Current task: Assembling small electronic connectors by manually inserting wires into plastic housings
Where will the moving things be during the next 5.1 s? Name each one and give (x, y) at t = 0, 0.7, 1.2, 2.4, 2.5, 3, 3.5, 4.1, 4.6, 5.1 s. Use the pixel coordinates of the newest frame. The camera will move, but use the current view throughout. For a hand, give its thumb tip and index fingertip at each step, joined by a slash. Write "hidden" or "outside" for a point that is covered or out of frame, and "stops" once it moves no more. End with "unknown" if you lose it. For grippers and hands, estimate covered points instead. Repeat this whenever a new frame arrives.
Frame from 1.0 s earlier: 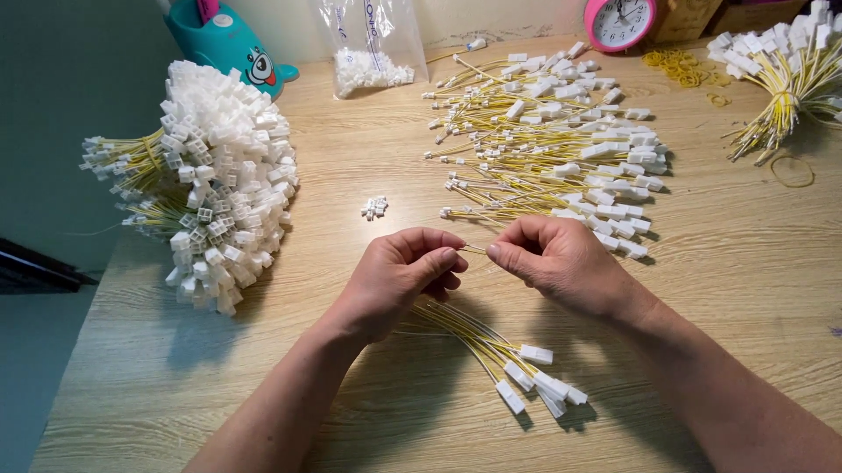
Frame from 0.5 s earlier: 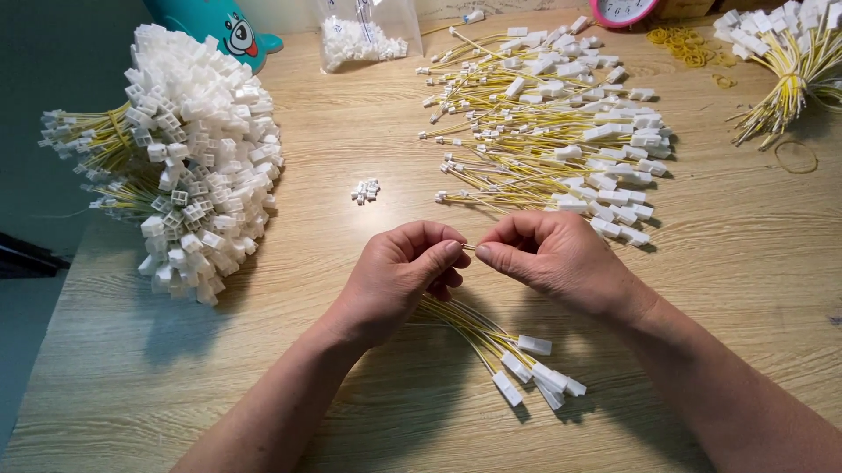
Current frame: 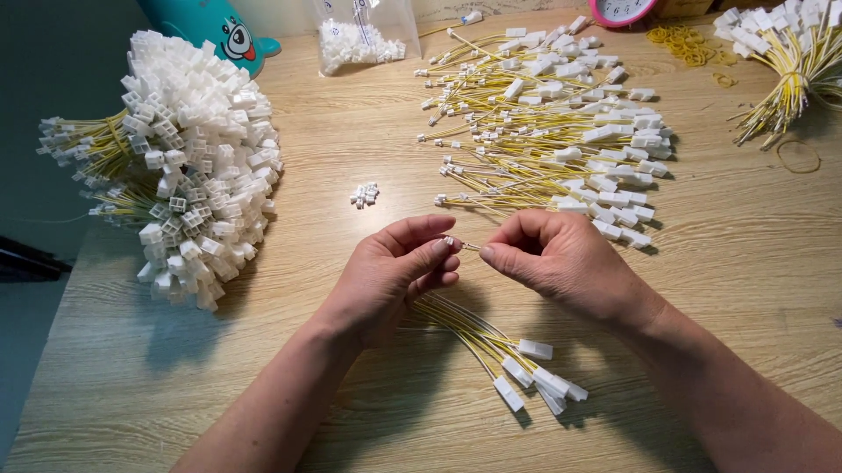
small white plastic connector housing: (449, 240) (460, 247) (462, 247) (462, 252) (463, 253) (468, 264) (469, 264) (469, 264) (462, 252) (461, 251)
yellow and white wire lead: (472, 247) (475, 251) (475, 247) (484, 258) (484, 259) (486, 270) (484, 268) (483, 269) (484, 259) (477, 252)
left hand: (447, 242)/(452, 224) (451, 248)/(458, 237) (455, 249)/(459, 239) (455, 249)/(455, 231) (454, 251)/(455, 232) (460, 266)/(462, 237) (463, 265)/(463, 236) (464, 267)/(465, 238) (452, 253)/(454, 229) (452, 254)/(450, 227)
right hand: (482, 255)/(483, 254) (483, 259)/(483, 257) (484, 252)/(487, 252) (492, 256)/(496, 261) (494, 254)/(496, 257) (493, 265)/(500, 272) (497, 260)/(500, 271) (487, 265)/(494, 273) (480, 272)/(476, 259) (481, 262)/(486, 253)

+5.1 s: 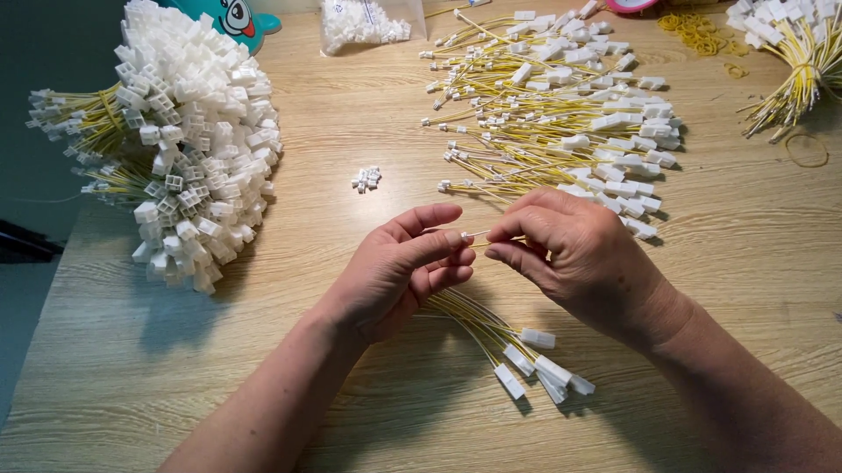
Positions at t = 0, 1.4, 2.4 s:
right hand: (488, 249)/(494, 241) (489, 231)/(497, 226) (484, 233)/(495, 239)

